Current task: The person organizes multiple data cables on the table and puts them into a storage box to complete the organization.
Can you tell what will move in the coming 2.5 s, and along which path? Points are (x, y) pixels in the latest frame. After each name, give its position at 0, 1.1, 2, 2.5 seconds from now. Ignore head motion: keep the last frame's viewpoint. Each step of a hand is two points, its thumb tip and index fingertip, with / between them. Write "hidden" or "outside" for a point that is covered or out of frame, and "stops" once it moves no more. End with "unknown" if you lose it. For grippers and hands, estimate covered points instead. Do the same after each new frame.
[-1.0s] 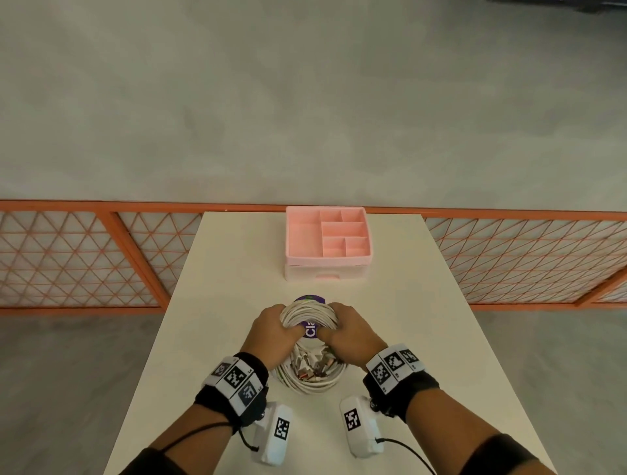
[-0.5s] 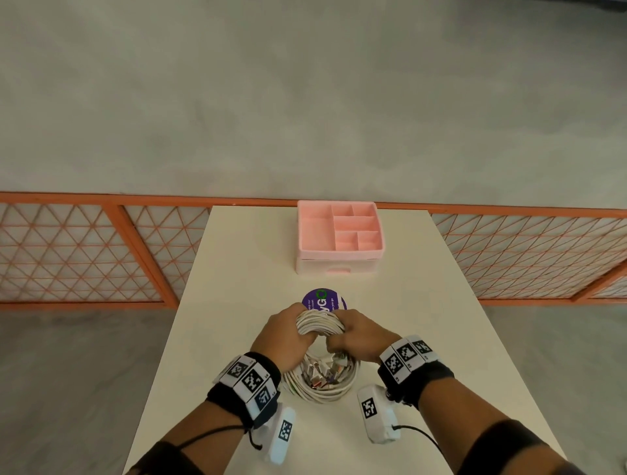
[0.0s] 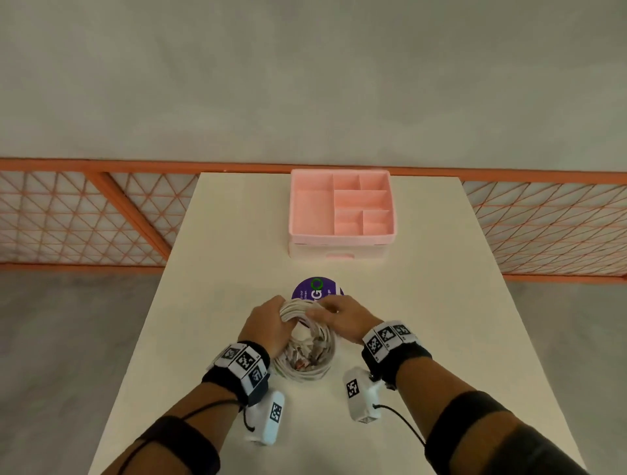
coiled bundle of white data cables: (304, 340) (292, 321) (343, 272) (344, 270)
translucent drawer of the pink storage box: (341, 251) (342, 257) (345, 277) (343, 276)
left hand: (295, 313)/(289, 316) (280, 299)/(276, 304) (333, 259)/(330, 260) (331, 253)/(315, 248)
right hand: (305, 310)/(313, 320) (340, 263)/(337, 271) (342, 307)/(336, 313) (341, 304)/(334, 312)

